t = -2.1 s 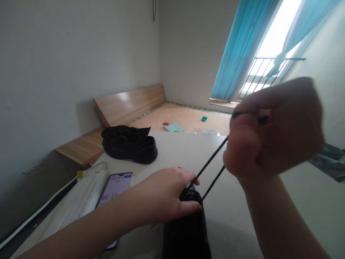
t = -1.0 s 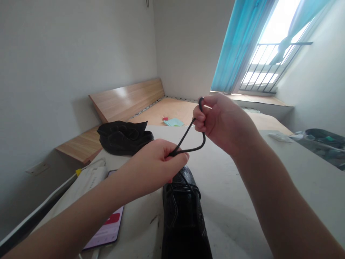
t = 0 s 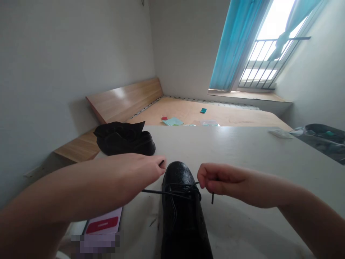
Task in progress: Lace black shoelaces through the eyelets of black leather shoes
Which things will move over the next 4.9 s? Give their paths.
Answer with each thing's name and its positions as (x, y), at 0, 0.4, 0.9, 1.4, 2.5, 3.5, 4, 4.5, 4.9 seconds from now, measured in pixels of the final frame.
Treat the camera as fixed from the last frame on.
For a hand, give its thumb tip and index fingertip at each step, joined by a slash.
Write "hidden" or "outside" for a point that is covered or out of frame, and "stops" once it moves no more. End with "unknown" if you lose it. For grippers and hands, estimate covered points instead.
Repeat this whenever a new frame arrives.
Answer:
black leather shoe: (183, 214) (183, 214) (183, 213) (184, 215) (186, 219) (197, 236) (187, 231) (190, 233) (190, 233)
black shoelace: (182, 191) (183, 190) (182, 190) (185, 190) (186, 191) (195, 194) (200, 195) (202, 195) (203, 193)
left hand: (163, 173)/(158, 191) (164, 187)/(157, 209) (159, 200)/(151, 223) (167, 203)/(169, 201) (164, 217)/(164, 223) (184, 190)/(185, 203) (192, 207)/(189, 214) (196, 209)/(197, 216) (195, 205)/(194, 217)
right hand: (202, 185)/(206, 193) (215, 210)/(210, 207) (204, 210)/(191, 207) (198, 210)/(192, 209) (210, 212)/(200, 218) (210, 211)/(203, 222) (209, 208)/(197, 202) (215, 212)/(201, 197) (211, 210)/(197, 195)

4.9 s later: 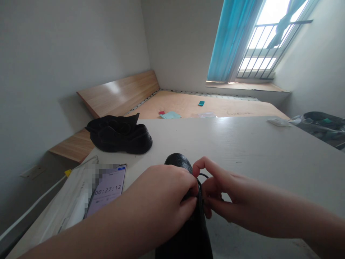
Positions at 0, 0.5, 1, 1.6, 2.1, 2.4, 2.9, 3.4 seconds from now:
black leather shoe: (189, 224) (189, 232) (185, 219) (182, 212) (180, 214) (180, 205) (181, 222) (182, 210)
black shoelace: (201, 183) (223, 177) (166, 166) (181, 169) (187, 190) (175, 195) (193, 168) (190, 151)
left hand: (193, 197)/(192, 209) (201, 162)/(195, 177) unknown
right hand: (210, 200)/(196, 186) (215, 186)/(223, 233) (163, 208)/(166, 246) (177, 169)/(183, 192) (177, 198)/(189, 230) unknown

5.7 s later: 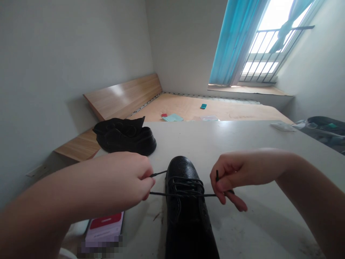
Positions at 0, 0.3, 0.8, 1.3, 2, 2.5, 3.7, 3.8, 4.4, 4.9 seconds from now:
black shoelace: (185, 191) (183, 188) (187, 186) (185, 191) (190, 182) (190, 183) (191, 186) (191, 187) (189, 187) (187, 186)
left hand: (152, 180)/(139, 196) (170, 180)/(171, 171) (172, 191)/(173, 202) unknown
right hand: (213, 189)/(228, 207) (198, 175)/(196, 171) (196, 187)/(197, 196) (206, 206)/(217, 208) (196, 183)/(191, 186) (194, 192)/(192, 188) (190, 189)/(192, 196) (191, 188)/(191, 194) (194, 189)/(199, 199) (194, 193)/(193, 197)

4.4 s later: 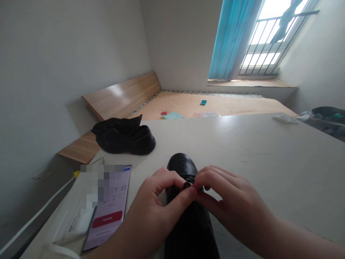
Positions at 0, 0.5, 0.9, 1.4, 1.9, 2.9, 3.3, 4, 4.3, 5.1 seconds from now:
black leather shoe: (190, 216) (190, 216) (190, 216) (190, 216) (190, 216) (190, 216) (190, 216) (190, 216) (190, 216) (293, 196)
black shoelace: (190, 185) (188, 184) (191, 188) (199, 188) (198, 183) (193, 189) (192, 189) (190, 186) (192, 187) (286, 158)
left hand: (193, 188)/(188, 197) (192, 184)/(193, 191) (186, 190)/(191, 189) (178, 189)/(199, 188) (188, 197)/(204, 201) (176, 187)/(179, 197) (174, 188)/(172, 200) (171, 187)/(179, 189) (176, 202)/(182, 205) (165, 168)/(166, 196)
right hand: (195, 187)/(200, 197) (194, 191)/(194, 195) (196, 189)/(193, 191) (191, 191)/(194, 197) (188, 189)/(189, 194) (206, 185)/(204, 187) (199, 184)/(206, 193) (199, 177)/(210, 185) (197, 177)/(208, 185) unknown

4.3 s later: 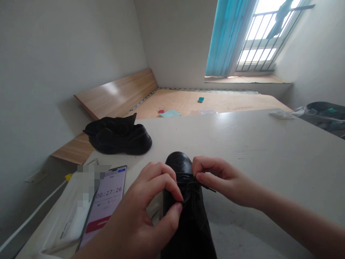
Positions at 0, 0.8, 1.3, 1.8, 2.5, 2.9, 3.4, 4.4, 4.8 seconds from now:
black leather shoe: (187, 210) (295, 192) outside hidden hidden hidden hidden hidden hidden
black shoelace: (188, 189) (283, 155) (322, 141) hidden hidden hidden hidden hidden hidden
black leather shoe: (120, 139) (120, 139) (120, 139) (120, 139) (119, 139) (157, 155) (198, 207) (189, 216) (189, 216)
black shoelace: hidden hidden hidden hidden hidden hidden hidden (220, 116) (234, 123)
black insole: (114, 122) (114, 122) (114, 122) (114, 122) (120, 125) (158, 135) (201, 185) (199, 196) (200, 195)
left hand: (172, 205)/(177, 208) (159, 170)/(160, 199) (175, 195)/(171, 221) (180, 202)/(181, 231) (218, 236)/(211, 236) (208, 241)/(203, 241) (178, 194)/(175, 182) (167, 194)/(168, 179) (169, 188)/(178, 170)

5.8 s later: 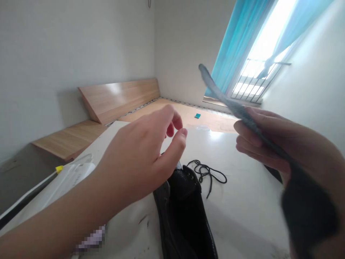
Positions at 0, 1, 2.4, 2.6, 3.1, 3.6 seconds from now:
black insole: (267, 142) hidden (224, 168) (222, 174) hidden (215, 171)
left hand: (183, 129)/(177, 134) (181, 134)/(169, 155) (174, 173)/(184, 171) (174, 189)/(184, 182) (175, 174)/(178, 182) (187, 174)/(182, 176)
right hand: (237, 111)/(223, 119) (186, 150)/(197, 147) (206, 140)/(198, 111) (209, 136)/(210, 138) (203, 139)/(203, 141) (208, 156)/(204, 124)

